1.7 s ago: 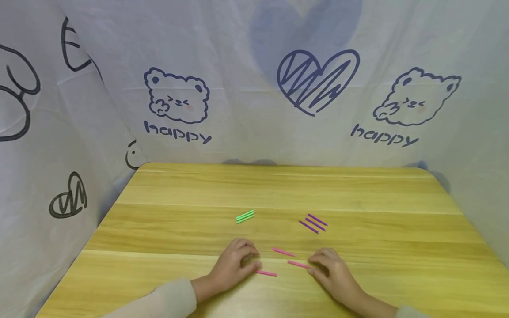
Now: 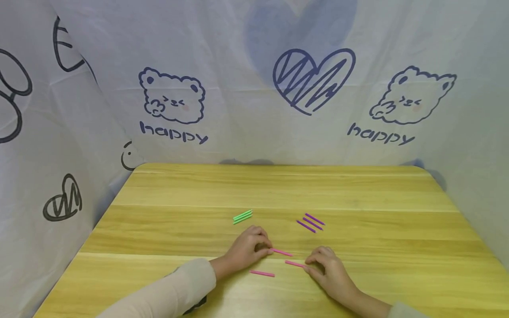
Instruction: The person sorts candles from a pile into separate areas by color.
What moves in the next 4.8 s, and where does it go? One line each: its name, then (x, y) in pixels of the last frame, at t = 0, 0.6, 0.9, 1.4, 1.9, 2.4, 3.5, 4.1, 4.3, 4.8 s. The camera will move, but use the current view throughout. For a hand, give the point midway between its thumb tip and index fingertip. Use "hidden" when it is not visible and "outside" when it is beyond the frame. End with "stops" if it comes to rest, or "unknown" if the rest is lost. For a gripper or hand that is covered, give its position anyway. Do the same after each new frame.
pink candle: (282, 253) (279, 253) (278, 253) (276, 252) (270, 253) (267, 256) (264, 264) stops

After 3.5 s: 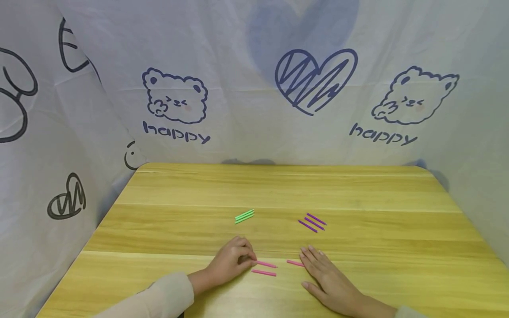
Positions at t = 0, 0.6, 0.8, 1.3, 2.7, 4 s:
pink candle: (298, 263) (298, 263) (298, 263) (299, 264) (295, 264) (279, 261)
left hand: (255, 257) (255, 258) (255, 257) (255, 255) (248, 238) (241, 228)
right hand: (297, 261) (297, 261) (299, 261) (301, 261) (296, 262) (282, 259)

